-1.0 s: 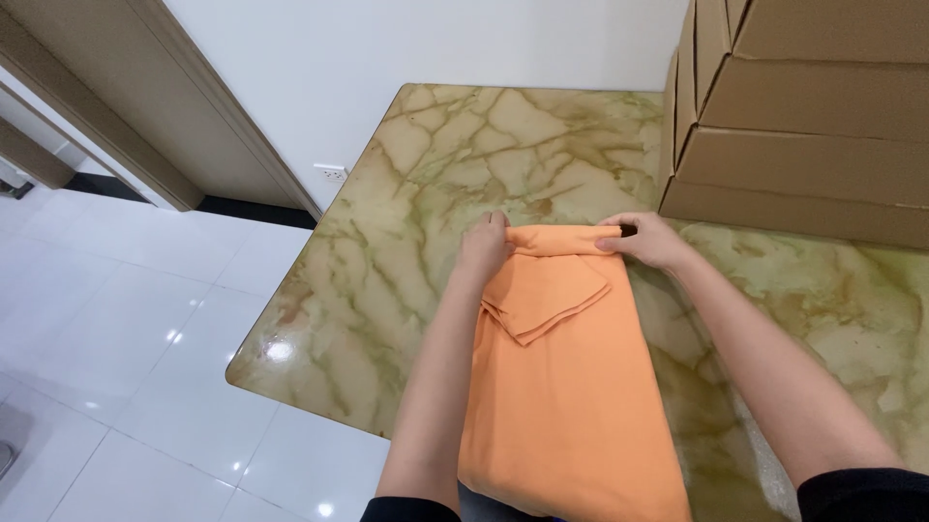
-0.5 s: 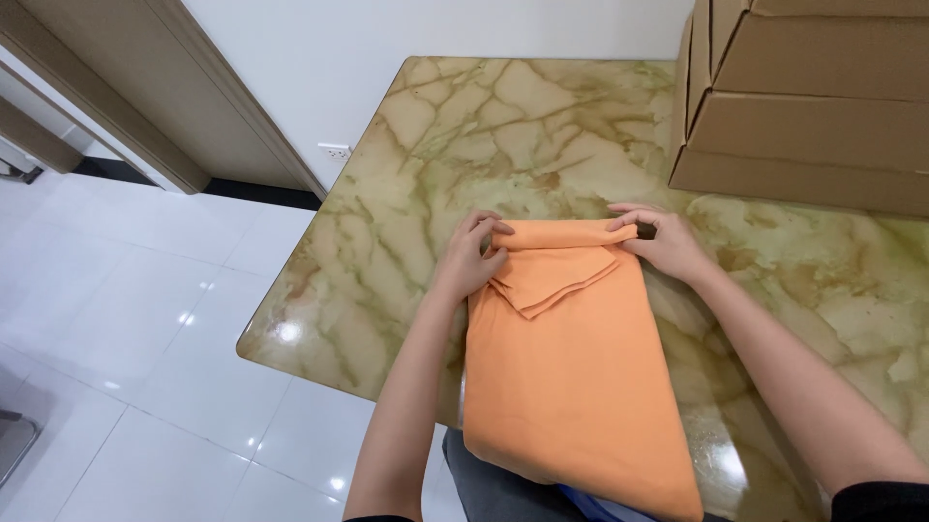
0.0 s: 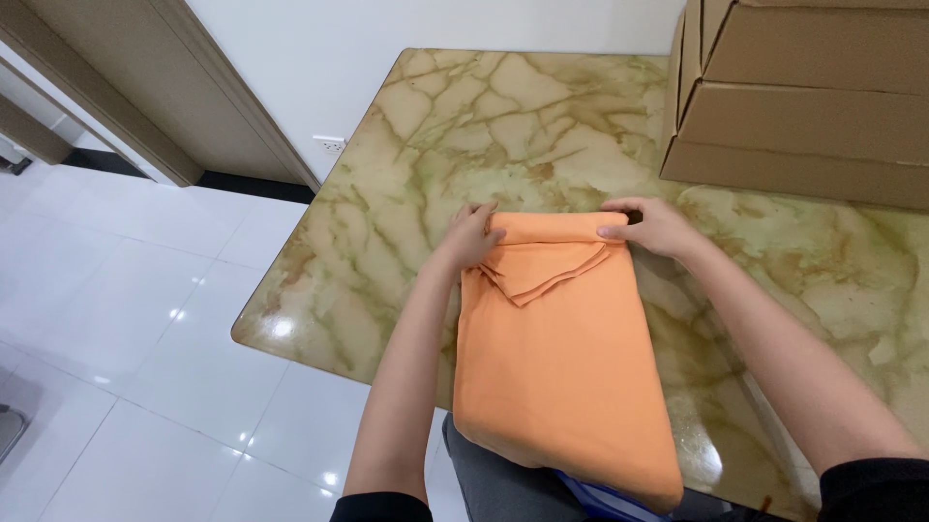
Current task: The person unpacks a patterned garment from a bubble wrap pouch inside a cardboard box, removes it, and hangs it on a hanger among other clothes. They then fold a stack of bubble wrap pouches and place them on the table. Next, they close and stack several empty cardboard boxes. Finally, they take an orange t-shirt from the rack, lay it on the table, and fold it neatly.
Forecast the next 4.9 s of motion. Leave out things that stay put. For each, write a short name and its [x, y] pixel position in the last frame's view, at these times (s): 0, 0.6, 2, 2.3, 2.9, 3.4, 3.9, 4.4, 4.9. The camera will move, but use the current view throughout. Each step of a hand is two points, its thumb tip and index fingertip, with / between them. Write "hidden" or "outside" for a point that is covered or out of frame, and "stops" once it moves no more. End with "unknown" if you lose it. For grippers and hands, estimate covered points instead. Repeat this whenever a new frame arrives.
orange t-shirt: [560, 341] [550, 356] [561, 352] [556, 357] [559, 344] [556, 348] [594, 297] [595, 286] [604, 288]
left hand: [499, 235]/[495, 205] [490, 280]/[492, 253] [504, 263]/[507, 226] [504, 272]/[504, 244] [523, 244]/[511, 228] [530, 300]/[518, 261] [569, 285]/[528, 256] [550, 278]/[548, 234] [582, 286]/[574, 234]
right hand: [600, 236]/[603, 210] [604, 285]/[607, 261] [599, 253]/[606, 234] [589, 262]/[591, 232] [577, 265]/[572, 241] [583, 297]/[584, 260] [618, 248]/[624, 199] [659, 250]/[668, 189] [651, 194]/[639, 188]

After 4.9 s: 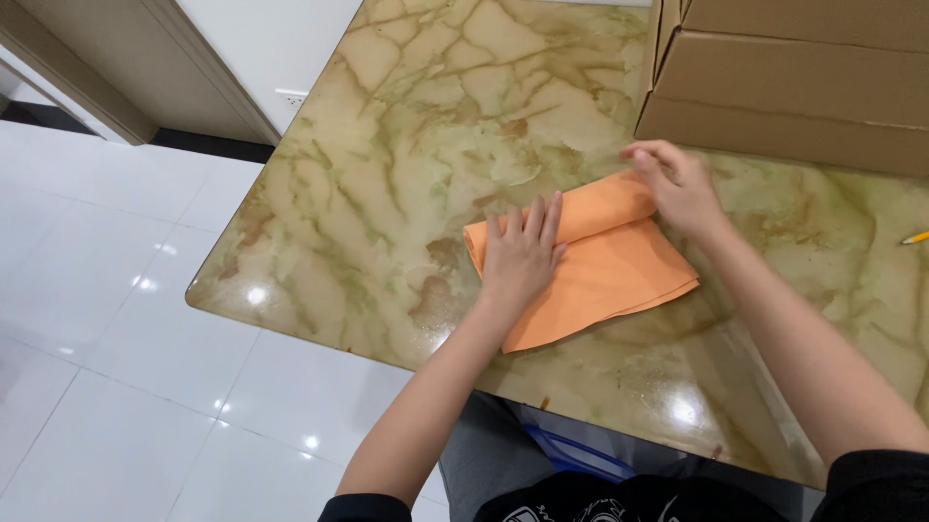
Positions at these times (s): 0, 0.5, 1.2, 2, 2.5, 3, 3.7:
orange t-shirt: [584, 252] [574, 266] [652, 274] [708, 278] [697, 279] [727, 252] [691, 195]
left hand: [562, 251]/[555, 196] [555, 265]/[550, 226] [613, 287]/[627, 236] [675, 299]/[679, 247] [670, 307]/[704, 255] [698, 274]/[767, 264] [688, 232]/[724, 193]
right hand: [635, 156]/[623, 149] [568, 229]/[569, 214] [657, 275]/[661, 238] [737, 291]/[752, 257] [744, 320]/[789, 288] [791, 295]/[821, 270] [702, 251]/[729, 214]

